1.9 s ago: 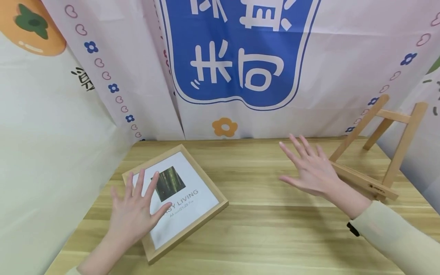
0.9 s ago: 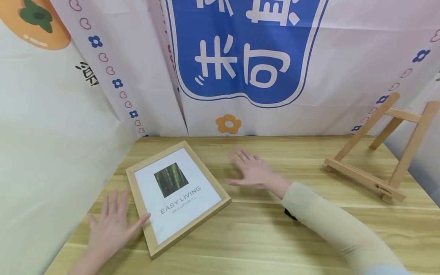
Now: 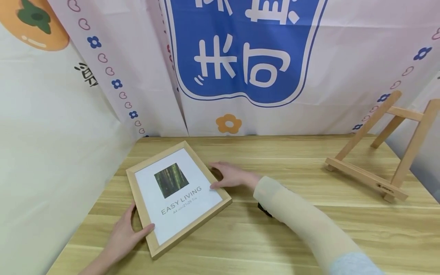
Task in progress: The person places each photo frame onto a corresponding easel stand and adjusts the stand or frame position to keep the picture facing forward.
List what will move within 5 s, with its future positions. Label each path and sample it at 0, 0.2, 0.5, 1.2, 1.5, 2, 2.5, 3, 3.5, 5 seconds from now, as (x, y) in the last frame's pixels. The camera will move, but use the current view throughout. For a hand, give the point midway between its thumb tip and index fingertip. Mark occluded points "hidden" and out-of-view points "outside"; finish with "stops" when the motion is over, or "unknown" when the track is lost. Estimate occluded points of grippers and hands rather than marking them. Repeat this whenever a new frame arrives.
wooden photo frame with forest picture: (178, 196) (178, 196) (178, 196) (177, 196) (178, 196) (178, 196) (176, 192) (182, 182) (204, 175) (279, 142)
left hand: (138, 212) (138, 214) (138, 214) (139, 215) (139, 214) (139, 214) (139, 211) (144, 199) (163, 191) (229, 157)

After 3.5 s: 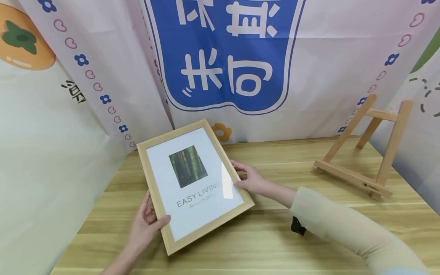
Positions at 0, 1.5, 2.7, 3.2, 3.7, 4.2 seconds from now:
wooden photo frame with forest picture: (195, 184) (265, 148) (329, 118) (359, 108) (377, 111) (387, 113)
left hand: (154, 203) (218, 165) (266, 134) (285, 122) (299, 123) (307, 126)
right hand: (227, 172) (302, 163) (366, 146) (391, 136) (407, 143) (418, 146)

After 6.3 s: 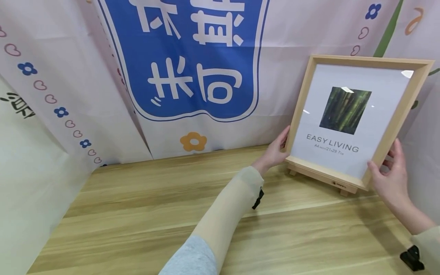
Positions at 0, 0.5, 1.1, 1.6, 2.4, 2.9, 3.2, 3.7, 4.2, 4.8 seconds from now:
wooden photo frame with forest picture: (350, 122) (350, 122) (349, 122) (349, 122) (326, 123) (305, 123) (291, 123) (270, 124) (249, 127) (230, 128)
small wooden easel stand: (322, 176) (322, 176) (322, 178) (323, 178) (308, 180) (293, 179) (281, 180) (266, 182) (251, 185) (236, 186)
left hand: (283, 139) (284, 143) (283, 152) (283, 152) (269, 157) (253, 160) (243, 162) (227, 167) (212, 172) (195, 176)
right hand: (374, 150) (365, 165) (356, 174) (355, 175) (339, 173) (320, 170) (310, 169) (293, 168) (277, 168) (260, 168)

